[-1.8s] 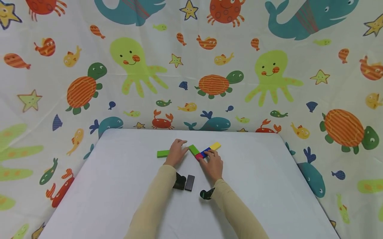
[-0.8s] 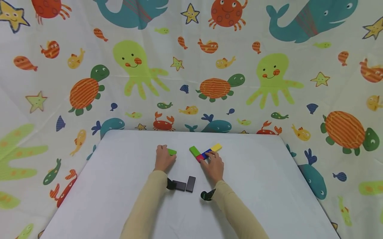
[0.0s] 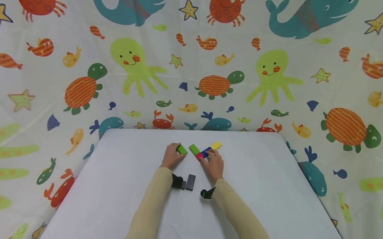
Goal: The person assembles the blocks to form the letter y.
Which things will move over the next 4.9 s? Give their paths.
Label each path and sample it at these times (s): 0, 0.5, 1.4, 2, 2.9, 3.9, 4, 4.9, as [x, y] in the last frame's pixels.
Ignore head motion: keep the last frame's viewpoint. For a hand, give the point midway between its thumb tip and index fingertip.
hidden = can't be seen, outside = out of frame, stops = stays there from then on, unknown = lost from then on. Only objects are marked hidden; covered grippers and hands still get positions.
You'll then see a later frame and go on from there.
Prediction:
green rectangular block: [181, 149] [184, 149] [185, 144] [186, 142] [189, 144] stops
left hand: [179, 150] [181, 150] [181, 145] [183, 142] stops

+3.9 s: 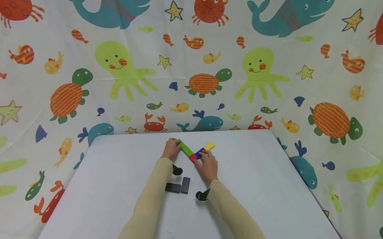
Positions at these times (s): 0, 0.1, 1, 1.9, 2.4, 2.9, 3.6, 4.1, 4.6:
dark brown rectangular block: [186, 185] [186, 185] [186, 185] [186, 185] [185, 185] [186, 176] [185, 168] [184, 165] [185, 164]
left hand: [177, 144] [177, 144] [177, 143] [180, 175] [183, 188] [184, 176] [183, 171] [181, 169] [181, 167]

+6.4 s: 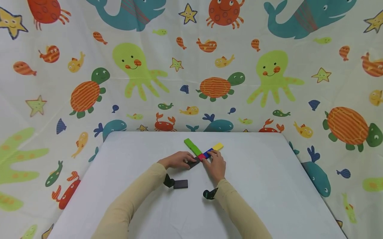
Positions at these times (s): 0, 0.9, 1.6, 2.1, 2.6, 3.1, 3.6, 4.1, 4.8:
dark brown rectangular block: [181, 184] [181, 184] [181, 184] [181, 184] [181, 184] [181, 184] [181, 184] [181, 184] [189, 198]
left hand: [190, 166] [191, 173] [193, 172] [191, 165] [188, 162] [187, 161] [185, 163] [180, 178] [180, 198]

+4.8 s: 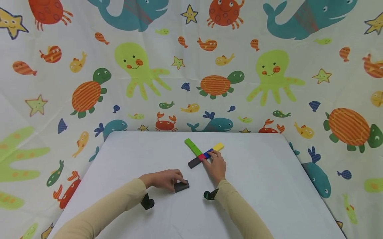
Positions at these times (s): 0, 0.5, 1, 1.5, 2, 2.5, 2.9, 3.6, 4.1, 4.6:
dark brown rectangular block: [181, 186] [184, 188] [184, 186] [178, 173] [182, 171] stops
left hand: [177, 189] [181, 191] [180, 189] [173, 175] [179, 174] stops

